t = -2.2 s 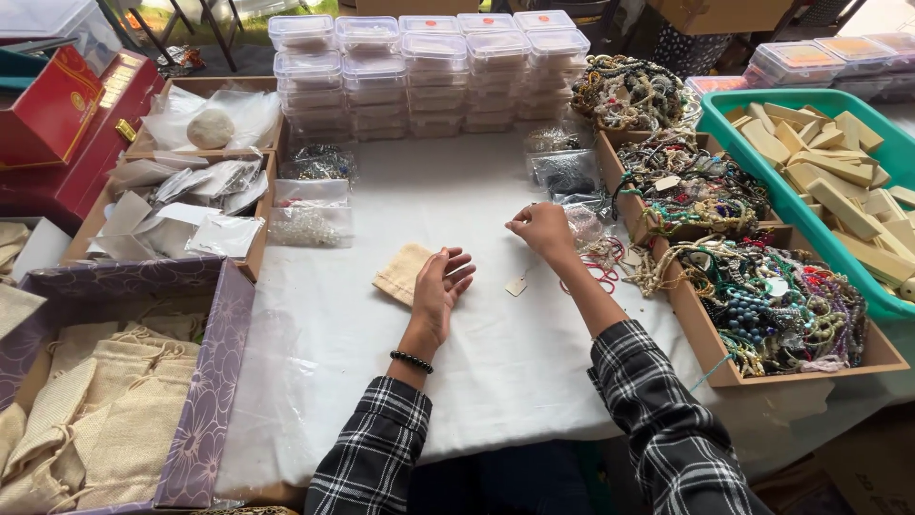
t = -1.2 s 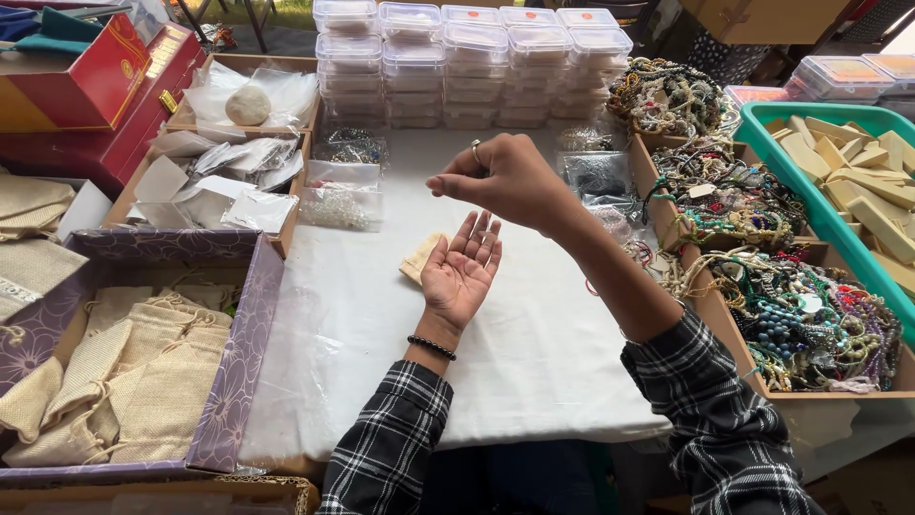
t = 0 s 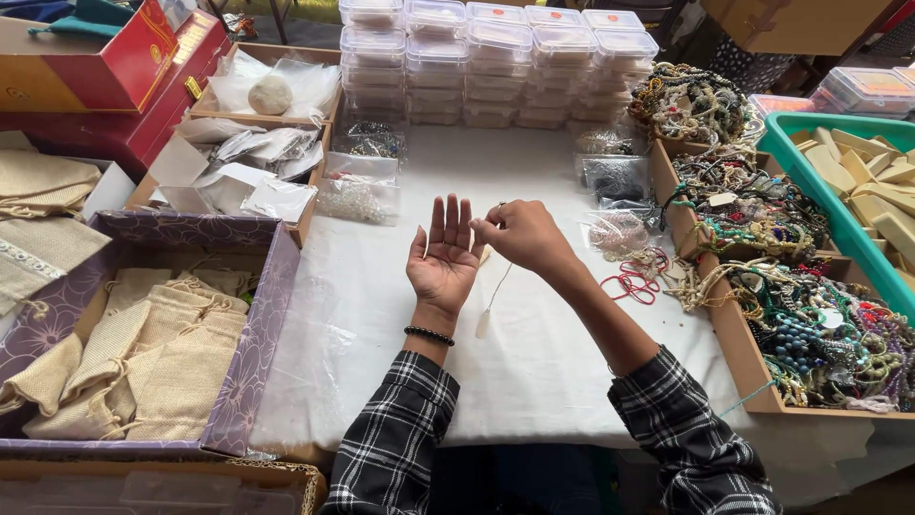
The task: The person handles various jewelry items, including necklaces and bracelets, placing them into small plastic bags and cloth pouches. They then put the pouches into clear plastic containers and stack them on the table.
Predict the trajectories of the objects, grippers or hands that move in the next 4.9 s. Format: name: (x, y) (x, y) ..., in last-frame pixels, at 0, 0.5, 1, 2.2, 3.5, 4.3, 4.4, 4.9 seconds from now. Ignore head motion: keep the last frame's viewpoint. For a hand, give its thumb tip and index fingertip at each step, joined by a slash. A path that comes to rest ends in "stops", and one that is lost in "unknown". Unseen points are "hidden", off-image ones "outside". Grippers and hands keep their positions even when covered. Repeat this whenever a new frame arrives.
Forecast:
thin necklace with white tag: (492, 298) (518, 290) (500, 277) (509, 281) (493, 273) (470, 246) (462, 241) (458, 236)
small beige cloth pouch: (485, 255) (485, 255) (485, 255) (485, 255) (447, 246) (436, 234) (434, 235) (438, 241)
left hand: (423, 227)/(439, 199) (481, 241)/(514, 226) (487, 246)/(508, 243) (509, 241)/(518, 234) (435, 251)/(430, 249) (453, 236)/(449, 236) stops
right hand: (472, 224)/(483, 232) (474, 194)/(484, 209) (463, 185)/(466, 209) (511, 251)/(496, 241) (492, 247)/(465, 243) (490, 206)/(457, 243) (489, 203)/(458, 243) (501, 173)/(484, 199)

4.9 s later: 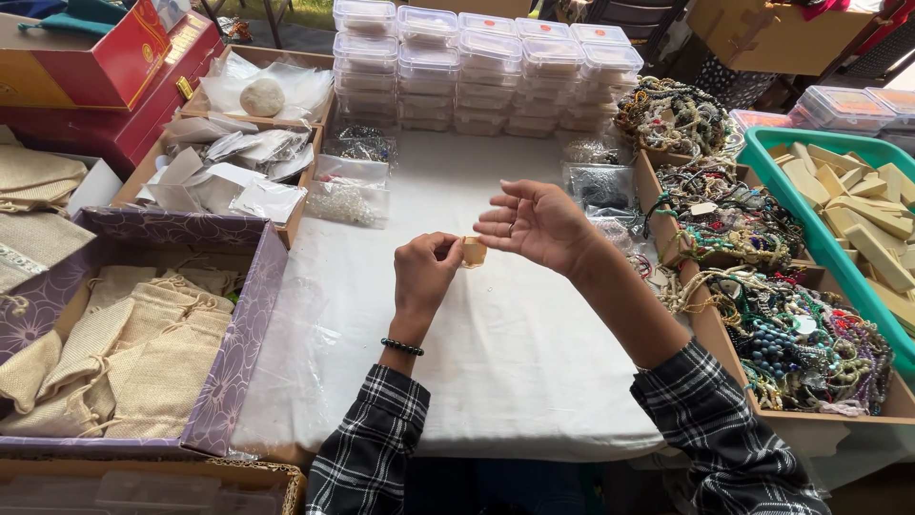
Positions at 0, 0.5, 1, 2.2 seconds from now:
small beige cloth pouch: (472, 252) (459, 248) (468, 246) (494, 269)
left hand: (461, 240)/(458, 238) (449, 230)/(448, 232) (460, 235)/(457, 234) (493, 271)/(487, 236)
right hand: (512, 183)/(493, 207) (495, 288)/(491, 284) (493, 233)/(489, 227) (493, 257)/(490, 239)

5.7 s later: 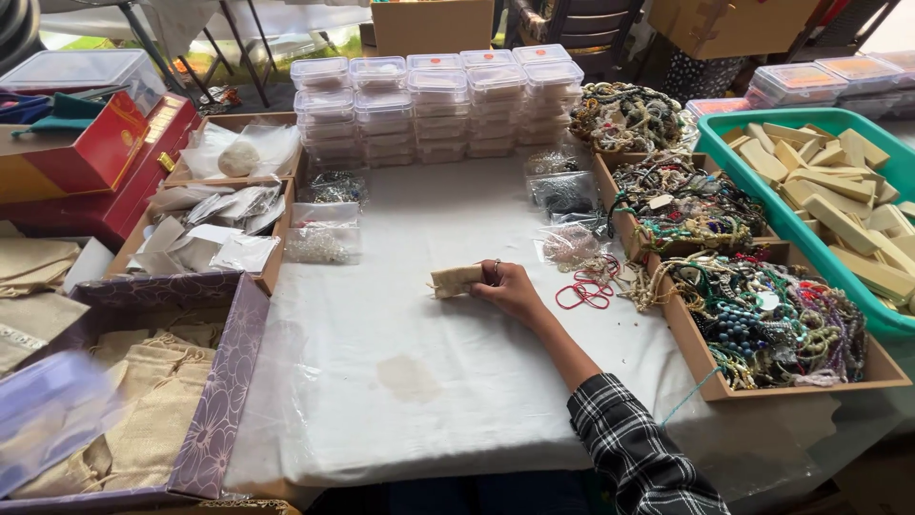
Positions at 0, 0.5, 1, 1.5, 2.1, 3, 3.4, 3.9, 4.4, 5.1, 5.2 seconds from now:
small beige cloth pouch: (457, 280) (487, 259) (480, 259) (488, 260) (473, 288) (473, 295) (475, 295) (470, 279) stops
clear plastic lidded container: (46, 415) (452, 250) (455, 298) (458, 299) (465, 294) (472, 297) (474, 295) (470, 278) stops
left hand: (83, 285)/(67, 335) (443, 223)/(427, 237) (452, 329)/(423, 247) (453, 320)/(440, 272) (454, 318)/(435, 278) (454, 294)/(423, 244) (448, 290)/(430, 249) (456, 300)/(430, 241) (449, 289)/(448, 259) (440, 287)/(443, 260) (440, 288)/(445, 261)
right hand: (469, 289)/(470, 281) (475, 271)/(475, 263) (488, 270)/(489, 257) (497, 260)/(492, 256) (483, 294)/(474, 286) (488, 287)/(488, 260) (490, 283)/(495, 272) (498, 271)/(501, 254) (498, 271)/(501, 251) (493, 277)/(496, 255) (493, 278)/(495, 256)

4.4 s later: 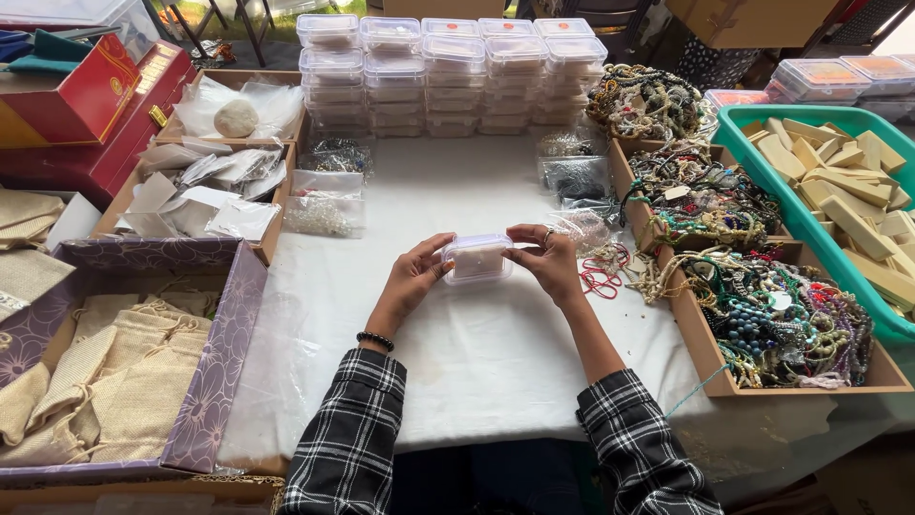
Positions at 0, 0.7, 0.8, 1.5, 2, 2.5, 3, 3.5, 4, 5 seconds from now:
small beige cloth pouch: (478, 260) (474, 262) (475, 263) (474, 263) (473, 264) (474, 263) (474, 261) (472, 260) (473, 258) (440, 244)
clear plastic lidded container: (476, 259) (474, 258) (473, 259) (473, 259) (472, 260) (473, 259) (474, 258) (472, 258) (473, 255) (439, 241)
left hand: (454, 267)/(455, 236) (445, 264)/(451, 236) (445, 265)/(452, 237) (443, 263)/(450, 240) (444, 263)/(449, 238) (448, 264)/(451, 240) (442, 262)/(449, 236) (442, 263)/(447, 239) (448, 262)/(440, 233) (451, 258)/(416, 229)
right hand: (505, 251)/(509, 231) (500, 257)/(505, 235) (500, 258)/(503, 235) (504, 259)/(501, 237) (502, 258)/(499, 238) (504, 258)/(500, 239) (503, 257)/(499, 238) (499, 257)/(498, 238) (496, 258)/(494, 226) (474, 234)/(478, 259)

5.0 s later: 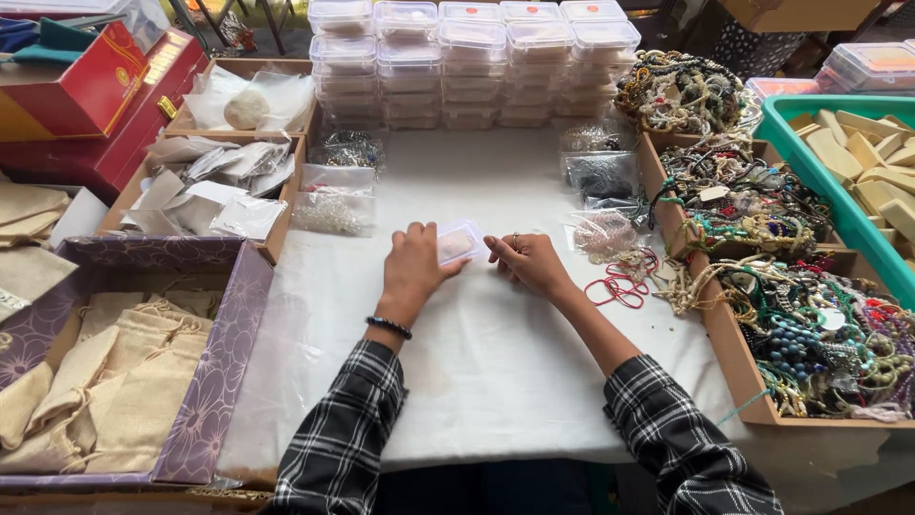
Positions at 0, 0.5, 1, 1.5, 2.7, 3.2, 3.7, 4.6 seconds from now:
small beige cloth pouch: (455, 245) (393, 62) hidden hidden hidden hidden hidden hidden
clear plastic lidded container: (455, 245) (405, 39) (415, 19) (427, 15) (442, 31) stops
left hand: (466, 261)/(430, 228) (407, 84)/(368, 37) (378, 67)/(411, 33) (386, 62)/(413, 43) unknown
right hand: (491, 236)/(494, 262) (484, 220)/(481, 244) (482, 220)/(479, 249) (473, 231)/(481, 246) (487, 269)/(489, 262) (486, 267)/(489, 260) (486, 264)/(488, 257) (525, 254)/(520, 246)

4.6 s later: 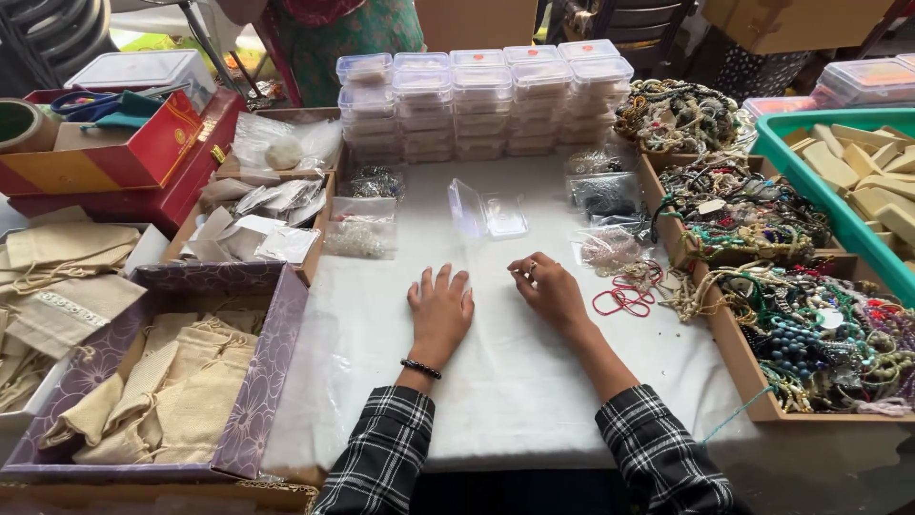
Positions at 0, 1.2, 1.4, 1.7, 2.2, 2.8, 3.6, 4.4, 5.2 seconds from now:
grey beaded necklace: hidden (502, 294) (476, 286) (484, 289) (511, 270) (498, 293) (499, 292) (485, 280) (494, 293)
left hand: (470, 294)/(464, 273) (485, 270)/(506, 268) (466, 262)/(498, 271) (476, 270)/(502, 277) (457, 266)/(467, 249) (452, 259)/(483, 257) (454, 260)/(498, 273) (459, 265)/(493, 261) (504, 304)/(500, 290)
right hand: (519, 272)/(514, 265) (508, 280)/(502, 267) (505, 283)/(497, 267) (505, 297)/(497, 264) (583, 242)/(578, 248) (534, 267)/(528, 275) (513, 289)/(506, 279) (506, 305)/(510, 292) (509, 301)/(499, 277)

